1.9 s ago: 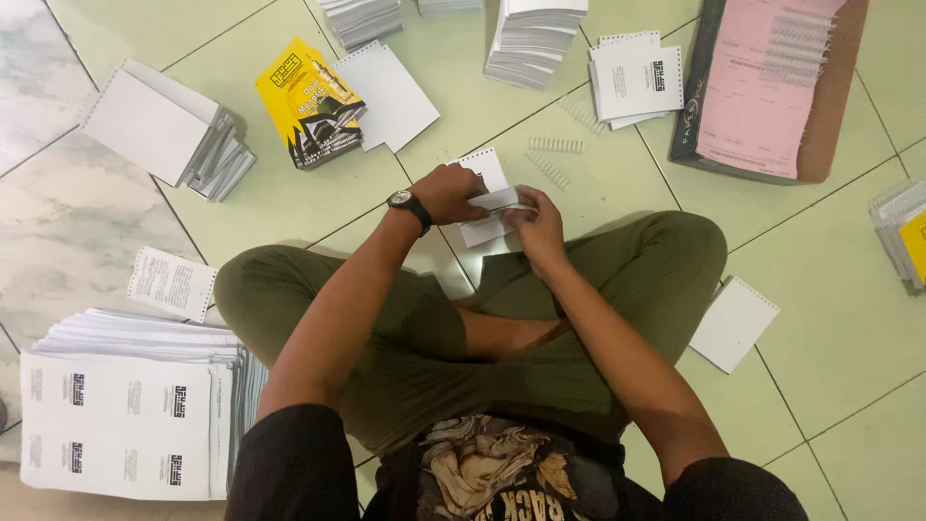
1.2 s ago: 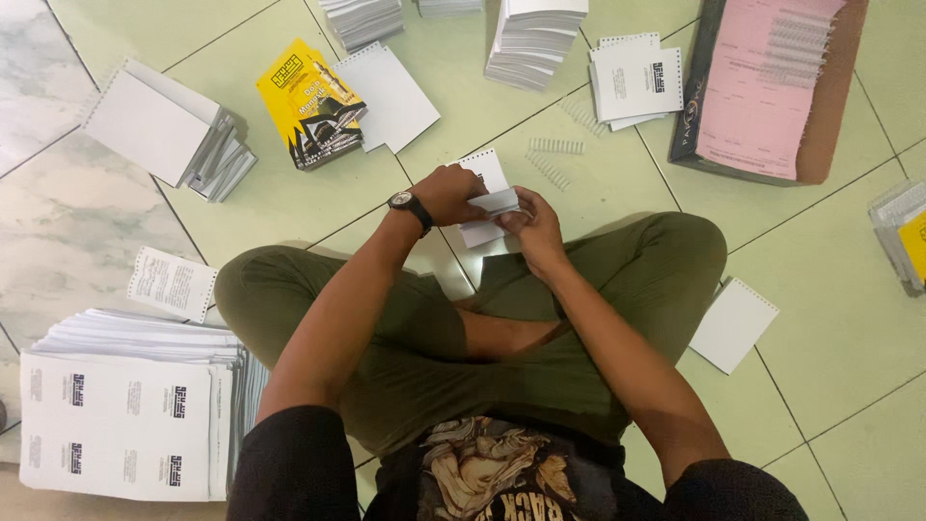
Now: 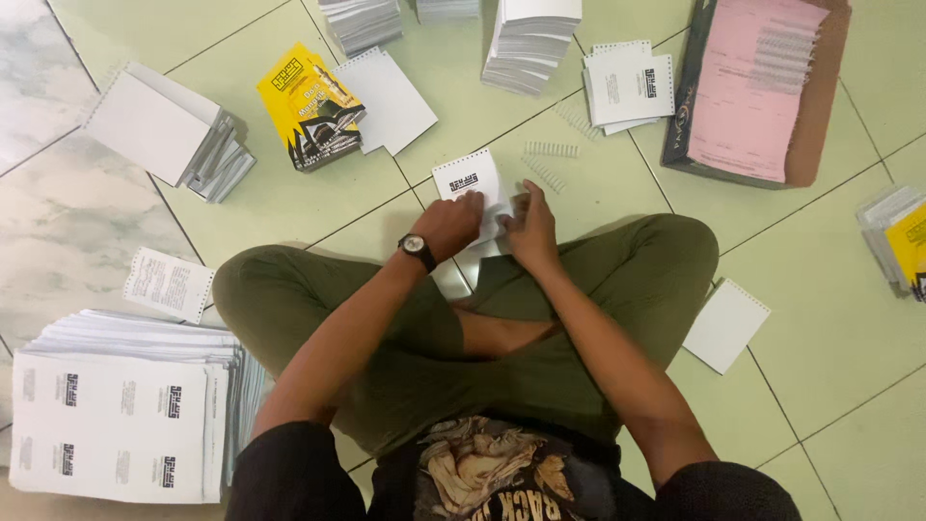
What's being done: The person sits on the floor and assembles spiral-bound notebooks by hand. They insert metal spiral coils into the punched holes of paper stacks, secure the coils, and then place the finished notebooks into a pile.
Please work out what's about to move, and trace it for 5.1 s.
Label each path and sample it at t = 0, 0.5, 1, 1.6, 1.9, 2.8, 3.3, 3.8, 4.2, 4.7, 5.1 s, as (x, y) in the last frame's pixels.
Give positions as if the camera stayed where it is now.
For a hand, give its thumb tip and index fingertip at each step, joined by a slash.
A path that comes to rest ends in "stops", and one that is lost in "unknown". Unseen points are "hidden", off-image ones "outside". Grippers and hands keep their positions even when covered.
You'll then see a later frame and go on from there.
stack of punched white pages: (472, 192) (466, 192) (412, 126) (446, 136) (448, 137) (477, 179) (479, 186) stops
thin set of pages with black logo: hidden hidden (486, 169) (640, 66) (629, 76) stops
left hand: (470, 222)/(473, 200) (470, 213)/(465, 187) (418, 170)/(403, 154) (438, 184)/(426, 150) (439, 185)/(430, 157) (479, 216)/(474, 197) (484, 198)/(478, 189) (487, 196)/(478, 189) (484, 194)/(476, 189) (486, 190)/(478, 186) (484, 194)/(470, 191)
right hand: (502, 213)/(526, 182) (485, 217)/(500, 204) (513, 209)/(510, 178) (665, 82)/(653, 69) (644, 93)/(667, 68) (530, 174)/(500, 187) (531, 182)/(504, 196) stops

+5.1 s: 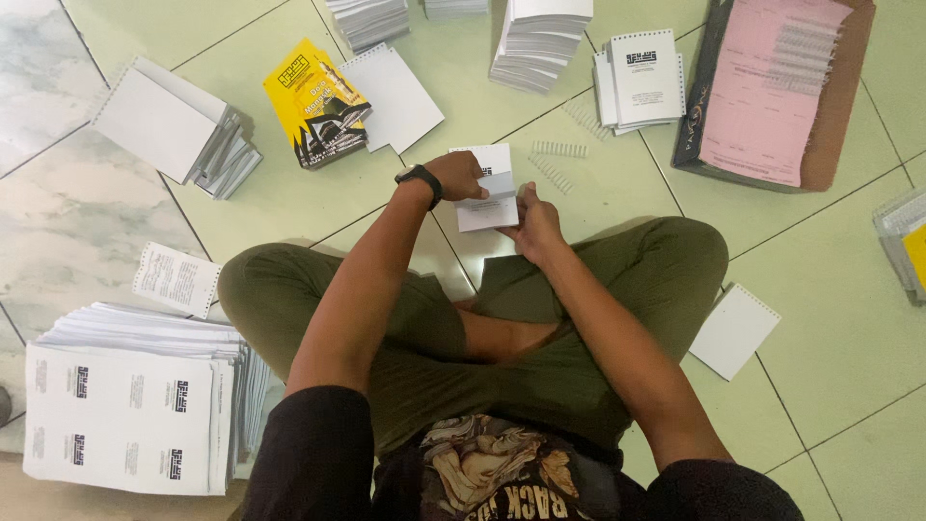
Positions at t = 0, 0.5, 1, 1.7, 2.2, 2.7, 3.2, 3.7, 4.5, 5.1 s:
right hand: (533, 184)/(509, 198) (532, 184)/(507, 199) (518, 193)/(505, 198) (497, 219)/(516, 198) (499, 204)/(517, 198) (497, 222)/(515, 199) stops

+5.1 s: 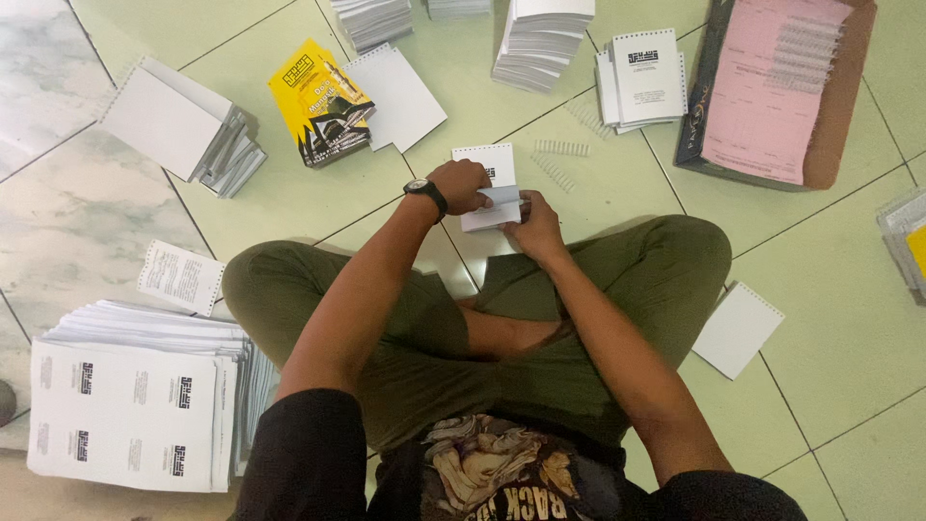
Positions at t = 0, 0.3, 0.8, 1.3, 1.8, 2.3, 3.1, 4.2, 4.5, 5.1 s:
stack of punched white pages: (488, 185) (487, 185) (486, 184) (480, 157) (408, 132) (439, 144) (473, 177) (479, 167) (340, 97) (224, 110)
thin set of pages with black logo: hidden hidden hidden (499, 198) (580, 138) (636, 172) (629, 182) stops
yellow printed cover: (320, 100) (320, 100) (320, 100) (320, 100) (320, 100) (320, 100) (320, 100) (320, 100) (320, 100) (308, 78)
left hand: (492, 203)/(483, 199) (492, 201)/(482, 194) (487, 198)/(484, 185) (467, 183)/(468, 179) (394, 163)/(384, 165) (423, 169)/(415, 160) (479, 230)/(468, 200) (462, 176)/(456, 160) (335, 123)/(291, 108) (218, 129)/(201, 126)
right hand: (502, 225)/(519, 196) (497, 223)/(519, 195) (512, 209)/(518, 191) (515, 209)/(522, 189) (604, 177)/(614, 150) (678, 182)/(675, 158) (487, 183)/(491, 170) (499, 186)/(497, 175) (402, 156)/(417, 119) (349, 102)/(356, 103)

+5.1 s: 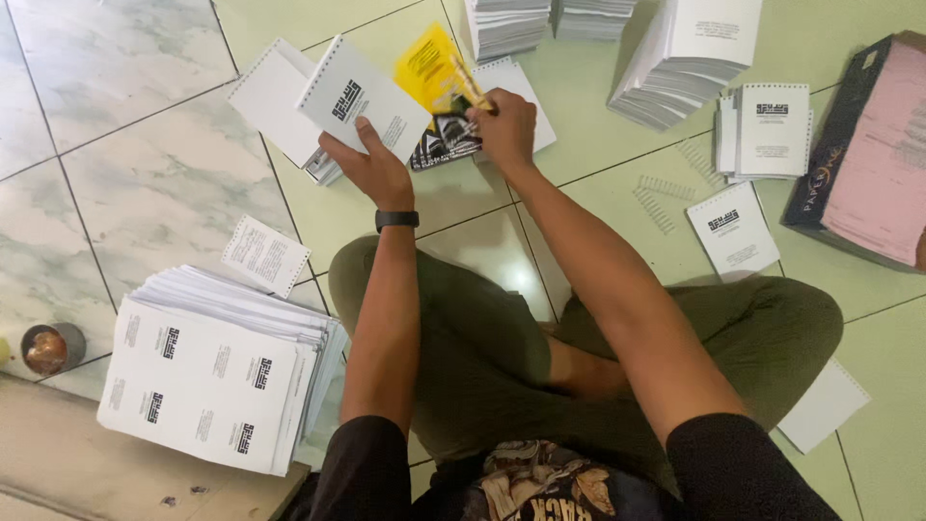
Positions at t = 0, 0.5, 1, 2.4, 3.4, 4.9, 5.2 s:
stack of punched white pages: (362, 104) (436, 119) (428, 116) (584, 190) (570, 213) (590, 248) (593, 248)
yellow printed cover: (441, 82) (438, 108) (428, 101) hidden hidden hidden hidden
blank white punched cover: (519, 98) (519, 98) (506, 112) hidden (568, 212) (588, 247) (592, 248)
metal spiral coil: (654, 210) (654, 210) (654, 210) (654, 210) (656, 201) (615, 212) (622, 211)
left hand: (354, 123)/(334, 117) (430, 121)/(406, 116) (424, 119)/(412, 114) (559, 198)/(560, 179) (558, 211)/(552, 194) (579, 247)/(581, 229) (581, 248)/(587, 229)
right hand: (472, 110)/(478, 113) (467, 142)/(481, 99) (528, 128)/(544, 125) (602, 209)/(608, 190) (657, 206)/(650, 189) (615, 221)/(621, 210) (615, 226)/(622, 202)

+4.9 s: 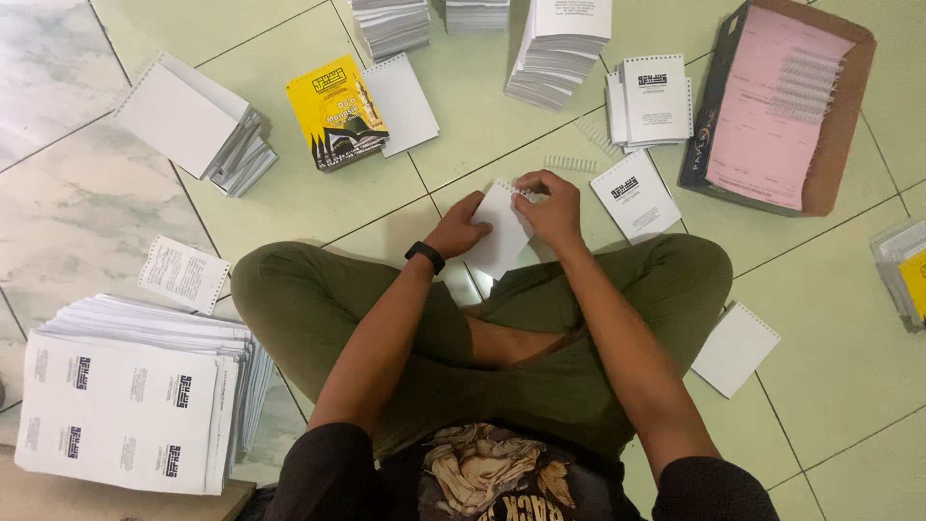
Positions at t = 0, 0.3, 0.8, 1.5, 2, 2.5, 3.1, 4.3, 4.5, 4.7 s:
left hand: (490, 229)/(490, 211) (492, 229)/(495, 210) (493, 229)/(500, 208) (494, 230)/(499, 210) (500, 231)/(510, 206) (493, 227)/(506, 199) (495, 211)/(494, 190) (504, 224)/(505, 204) stops

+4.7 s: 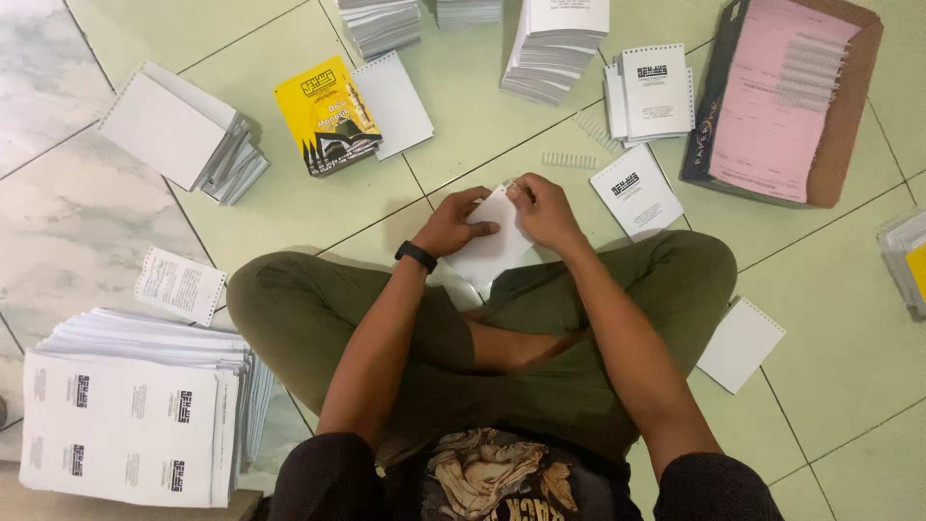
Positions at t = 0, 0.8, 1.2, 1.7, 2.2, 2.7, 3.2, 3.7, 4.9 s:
stack of punched white pages: (488, 237) (483, 219) (482, 214) (482, 215) (484, 219) (491, 228) (492, 232) (494, 235) (490, 216)
blank white punched cover: (488, 237) (483, 219) (482, 214) (482, 215) (484, 219) (491, 228) (492, 232) (494, 235) (490, 216)
left hand: (501, 227)/(499, 205) (487, 208)/(484, 186) (487, 200)/(484, 179) (486, 202)/(481, 179) (490, 210)/(486, 190) (501, 219)/(498, 198) (501, 223)/(499, 201) (506, 229)/(504, 208) (492, 212)/(488, 189)
right hand: (511, 192)/(511, 196) (513, 183)/(518, 193) (520, 182)/(524, 185) (526, 183)/(524, 184) (521, 183)/(526, 179) (516, 188)/(519, 187) (512, 194)/(518, 185) (506, 204)/(516, 191) (518, 201)/(531, 193)

